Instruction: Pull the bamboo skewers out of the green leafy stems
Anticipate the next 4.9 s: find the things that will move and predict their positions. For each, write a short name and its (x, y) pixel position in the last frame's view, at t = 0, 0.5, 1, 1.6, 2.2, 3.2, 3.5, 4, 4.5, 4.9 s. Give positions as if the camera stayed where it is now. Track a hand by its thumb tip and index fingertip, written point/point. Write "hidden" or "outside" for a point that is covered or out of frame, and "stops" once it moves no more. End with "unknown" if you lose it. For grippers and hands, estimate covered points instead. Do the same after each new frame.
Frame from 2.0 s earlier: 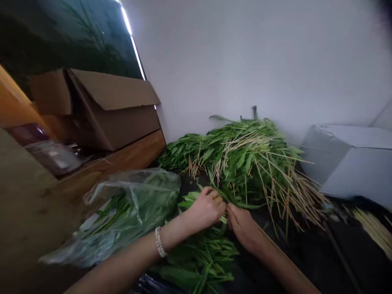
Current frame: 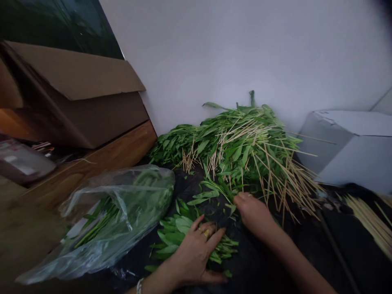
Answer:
thin green stem with leaves: hidden hidden (208, 195) (212, 194) (211, 195) (214, 197) (215, 197) (212, 197) (211, 195) (217, 199)
left hand: (229, 290)/(227, 232) outside/(232, 228) (207, 233)/(211, 213) (208, 194)/(213, 192) (206, 194)/(210, 192) (210, 197)/(214, 195) (212, 198)/(216, 196) (206, 193)/(209, 193) (202, 180)/(203, 178) (217, 200)/(219, 200)
right hand: (245, 207)/(237, 210) (230, 200)/(232, 205) (237, 193)/(237, 194) (231, 201)/(228, 200) (227, 202)/(223, 199) (225, 205)/(221, 198) (226, 203)/(224, 203) (225, 204)/(223, 209) (229, 201)/(225, 203) (223, 204)/(222, 198)

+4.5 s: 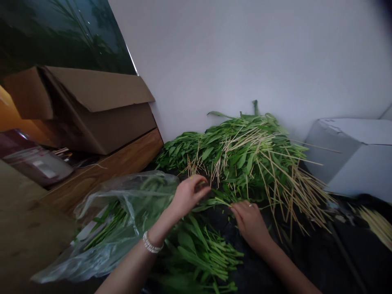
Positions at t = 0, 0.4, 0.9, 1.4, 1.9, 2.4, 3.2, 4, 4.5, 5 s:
thin green stem with leaves: (216, 202) (221, 206) (219, 204) (223, 209) (222, 206) (223, 211) (209, 235) hidden hidden hidden
bamboo skewer: hidden hidden hidden hidden hidden (281, 249) (274, 241) stops
left hand: (207, 186)/(207, 184) (222, 208)/(223, 207) (214, 204)/(214, 206) (220, 210)/(221, 210) (220, 207)/(221, 200) (224, 214)/(222, 216) (217, 242)/(219, 233) (230, 207)/(234, 193) (225, 193)/(229, 189) unknown
right hand: (234, 208)/(230, 211) (228, 212)/(227, 205) (242, 202)/(241, 211) (234, 209)/(232, 212) (231, 210)/(230, 213) (229, 212)/(230, 219) (272, 207)/(263, 208) (252, 197)/(248, 198) (255, 196)/(252, 197) (256, 196)/(253, 197)

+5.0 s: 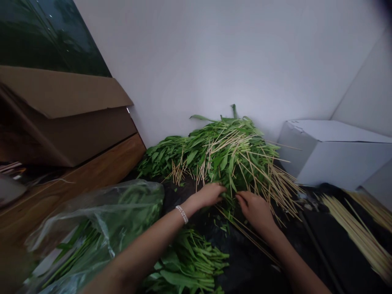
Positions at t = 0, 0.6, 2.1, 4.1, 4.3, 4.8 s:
right hand: (239, 196)/(237, 198) (240, 195)/(238, 197) (239, 199)/(234, 200) (238, 226)/(232, 229) (235, 227)/(229, 230) (239, 211)/(234, 213)

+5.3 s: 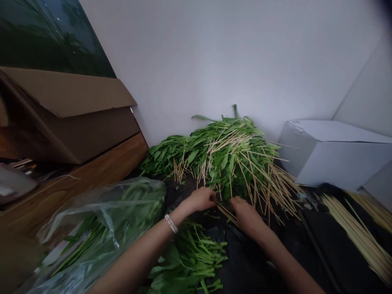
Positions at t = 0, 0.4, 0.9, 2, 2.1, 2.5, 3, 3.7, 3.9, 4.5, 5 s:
clear plastic bag of greens: (97, 233) (97, 233) (97, 233) (97, 233) (97, 233) (105, 239) (116, 236) (103, 237) stops
left hand: (215, 206)/(217, 206) (199, 212)/(206, 211) (207, 199)/(221, 202) unknown
right hand: (241, 211)/(231, 209) (233, 221)/(228, 225) (226, 209)/(221, 209) (243, 219)/(234, 217) (242, 219)/(234, 218) (239, 223)/(230, 221) (240, 222)/(232, 221) (240, 218)/(233, 221) (240, 217)/(233, 220) stops

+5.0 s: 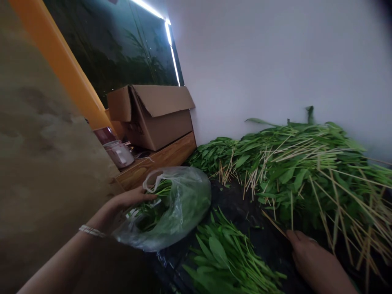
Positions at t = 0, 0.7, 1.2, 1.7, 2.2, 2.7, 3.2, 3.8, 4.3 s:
clear plastic bag of greens: (170, 208) (170, 208) (170, 203) (156, 177) (159, 187) (159, 187) (159, 187) (155, 194) (163, 196)
bunch of leafy green stems: (156, 200) (157, 239) (164, 213) (133, 160) (177, 196) (179, 194) (172, 190) (240, 190) (257, 196)
left hand: (153, 192)/(155, 187) (162, 231)/(162, 224) (172, 209)/(174, 207) (147, 159)/(148, 158) (190, 194)/(193, 191) (194, 194)/(195, 192) (190, 186)/(197, 189) (164, 182)/(171, 184) (250, 262)/(253, 233)
right hand: (302, 245)/(288, 241) (301, 245)/(287, 240) (301, 246)/(286, 238) (302, 246)/(286, 238) (283, 237)/(280, 231) (254, 208)/(251, 207) (199, 202)/(194, 182) (271, 225)/(259, 203) (276, 226)/(271, 207)

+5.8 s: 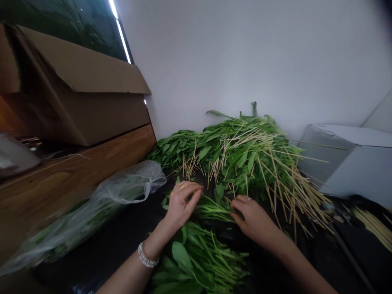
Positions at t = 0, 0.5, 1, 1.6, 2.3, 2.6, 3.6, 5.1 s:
long leafy green stem: hidden (198, 177) (197, 183) (205, 189) (208, 189) (209, 192) (208, 189) (208, 193)
left hand: (201, 192)/(206, 189) (208, 195)/(210, 193) (199, 185)/(202, 186) (195, 189)/(199, 186) (194, 186)/(196, 185) (197, 190)/(199, 189) (193, 187)/(196, 185) (197, 191)/(197, 190)
right hand: (234, 212)/(233, 215) (233, 199)/(231, 198) (243, 193)/(241, 194) (241, 193)/(241, 200) (244, 189)/(241, 199) (242, 192)/(243, 202) (242, 192)/(243, 200) (236, 194)/(238, 205)

